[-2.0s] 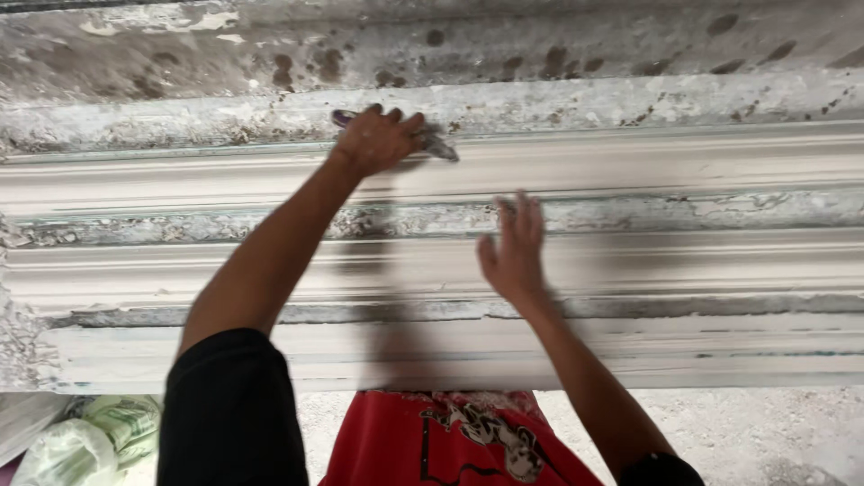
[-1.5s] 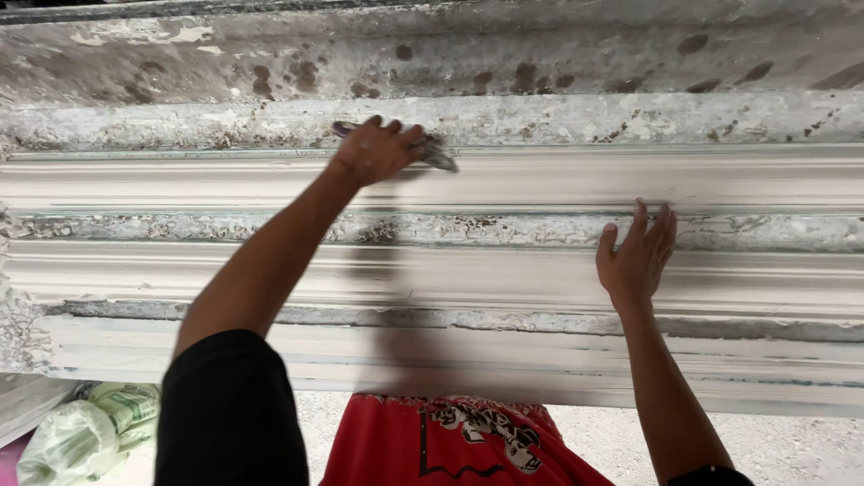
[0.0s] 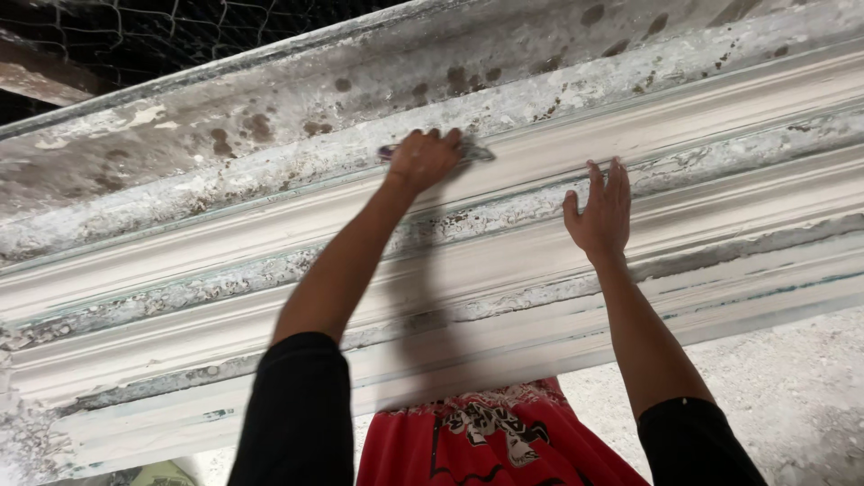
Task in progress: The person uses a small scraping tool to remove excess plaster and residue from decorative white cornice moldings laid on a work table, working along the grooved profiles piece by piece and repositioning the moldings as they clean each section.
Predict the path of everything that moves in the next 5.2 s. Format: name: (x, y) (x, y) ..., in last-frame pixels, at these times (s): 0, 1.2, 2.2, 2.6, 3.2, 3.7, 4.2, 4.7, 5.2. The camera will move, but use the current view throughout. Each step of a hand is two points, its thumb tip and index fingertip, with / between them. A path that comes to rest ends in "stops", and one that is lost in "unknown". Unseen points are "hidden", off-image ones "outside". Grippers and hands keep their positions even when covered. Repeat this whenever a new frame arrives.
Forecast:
purple-handled metal scraper: (439, 151) (456, 143) (514, 129) (581, 110) (560, 116) (592, 115) (577, 123) (612, 112) (672, 98)
left hand: (447, 159)/(452, 155) (464, 152)/(474, 142) (523, 137)/(532, 129) (588, 122)/(593, 114) (568, 128)/(578, 111) (594, 127)/(608, 115) (594, 128)/(596, 119) (619, 120)/(624, 111) (685, 100)/(683, 84)
right hand: (572, 194)/(592, 162) (662, 175)/(674, 141) (667, 171)/(680, 138) (648, 179)/(661, 145) (791, 136)/(822, 100) (788, 140)/(819, 107) (785, 145)/(819, 109) (785, 143)/(820, 107) (800, 138)/(832, 102)

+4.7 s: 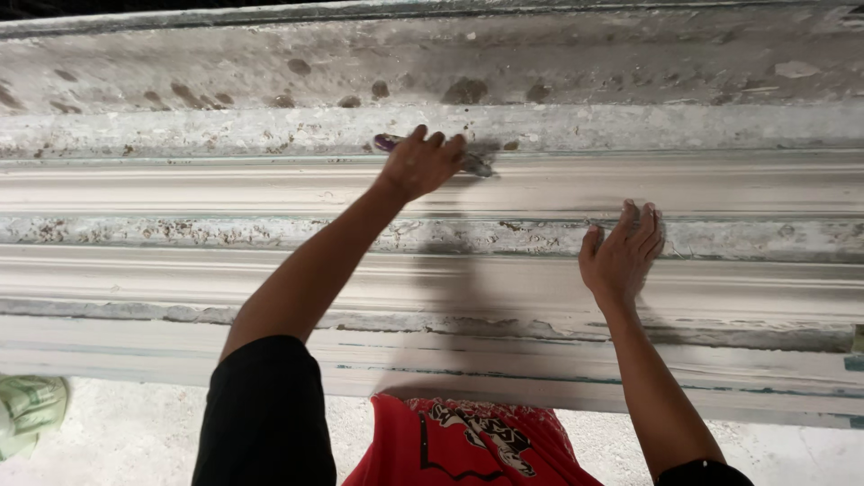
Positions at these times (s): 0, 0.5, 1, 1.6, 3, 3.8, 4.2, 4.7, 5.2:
purple-handled metal scraper: (436, 154) (489, 156) (485, 154) (490, 147) (582, 156) (615, 151) (656, 150) (668, 152) (704, 140)
left hand: (440, 164)/(451, 155) (498, 161)/(503, 144) (494, 164)/(499, 153) (506, 156)/(515, 145) (591, 167)/(600, 153) (618, 166)/(632, 152) (666, 163)/(666, 157) (682, 165)/(699, 150) (713, 159)/(711, 154)
right hand: (596, 228)/(630, 203) (606, 228)/(636, 202) (594, 225)/(624, 199) (744, 229)/(787, 203) (744, 244)/(774, 215) (734, 242)/(764, 216) (734, 240)/(766, 214) (727, 242)/(759, 217) (736, 241)/(767, 212)

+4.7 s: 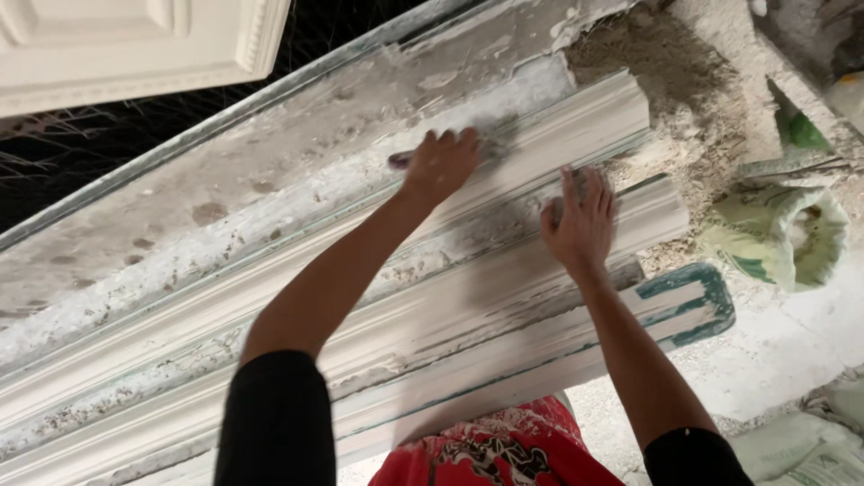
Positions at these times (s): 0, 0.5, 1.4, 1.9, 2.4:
purple-handled metal scraper: (448, 155) (476, 129) (546, 102) (560, 66) (496, 105)
left hand: (465, 161)/(473, 140) (491, 141)/(491, 136) (576, 102)/(562, 110) (586, 59)/(568, 39) (507, 105)/(486, 102)
right hand: (552, 201)/(567, 167) (558, 197)/(570, 160) (579, 184)/(602, 145) (581, 184)/(602, 145) (585, 180)/(603, 144)

